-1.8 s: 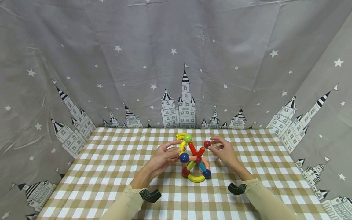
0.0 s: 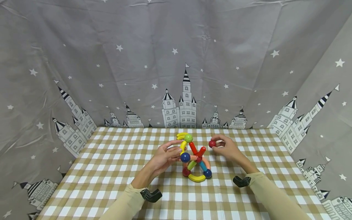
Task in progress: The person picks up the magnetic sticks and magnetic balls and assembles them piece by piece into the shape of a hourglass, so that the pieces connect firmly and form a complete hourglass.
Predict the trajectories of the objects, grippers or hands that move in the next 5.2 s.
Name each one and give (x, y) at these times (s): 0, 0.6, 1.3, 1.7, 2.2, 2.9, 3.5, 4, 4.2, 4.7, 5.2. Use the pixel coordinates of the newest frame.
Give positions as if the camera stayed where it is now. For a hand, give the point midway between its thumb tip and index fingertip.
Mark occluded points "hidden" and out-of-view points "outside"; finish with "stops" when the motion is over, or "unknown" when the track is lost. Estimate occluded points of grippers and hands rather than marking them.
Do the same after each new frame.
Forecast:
red magnetic ball: (212, 144) (214, 142) (208, 144) (205, 145) (201, 144) (201, 144) (201, 144) (200, 144) (197, 144) (183, 142) (172, 142)
multicolored magnetic stick and ball structure: (195, 160) (194, 160) (194, 160) (194, 160) (194, 160) (194, 160) (195, 160) (194, 160) (191, 160) (179, 158) (169, 158)
left hand: (175, 144) (176, 144) (176, 144) (176, 144) (176, 144) (176, 144) (175, 145) (175, 145) (172, 145) (160, 144) (149, 144)
right hand: (205, 144) (206, 142) (200, 145) (199, 145) (193, 145) (193, 144) (197, 153) (194, 160) (191, 160) (178, 158) (168, 158)

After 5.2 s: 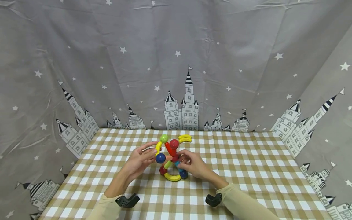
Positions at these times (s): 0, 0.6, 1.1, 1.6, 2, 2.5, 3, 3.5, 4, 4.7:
curved yellow magnetic stick: (185, 140) (185, 140) (185, 140) (185, 140) (185, 140) (186, 142) (190, 144) (190, 145) (192, 145) (195, 146)
right hand: (170, 160) (166, 161) (178, 142) (180, 139) (179, 140) (180, 143) (184, 144) (181, 145) (184, 146) (185, 142)

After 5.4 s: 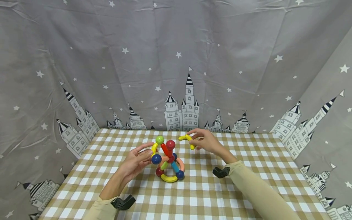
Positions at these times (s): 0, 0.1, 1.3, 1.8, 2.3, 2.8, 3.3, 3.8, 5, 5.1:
red magnetic ball: (171, 145) (171, 145) (172, 145) (175, 147) (177, 147) stops
curved yellow magnetic stick: (191, 141) (189, 139) (174, 133) (173, 136) (171, 139) stops
right hand: (181, 138) (179, 136) (164, 129) (163, 134) (162, 136) (163, 136) (162, 136) (163, 134) (175, 136) (175, 136)

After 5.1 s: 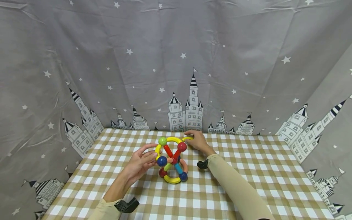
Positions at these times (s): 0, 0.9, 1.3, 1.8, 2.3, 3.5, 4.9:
curved yellow magnetic stick: (188, 138) (192, 142) (194, 142) (200, 146) (202, 149) (190, 157) (178, 159)
right hand: (179, 137) (184, 142) (185, 142) (190, 143) (192, 145) (181, 152) (174, 155)

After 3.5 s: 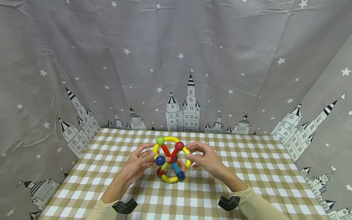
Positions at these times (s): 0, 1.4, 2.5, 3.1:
curved yellow magnetic stick: (188, 156) (176, 158) (178, 156) (179, 155)
right hand: (179, 152) (171, 154) (174, 151) (180, 149)

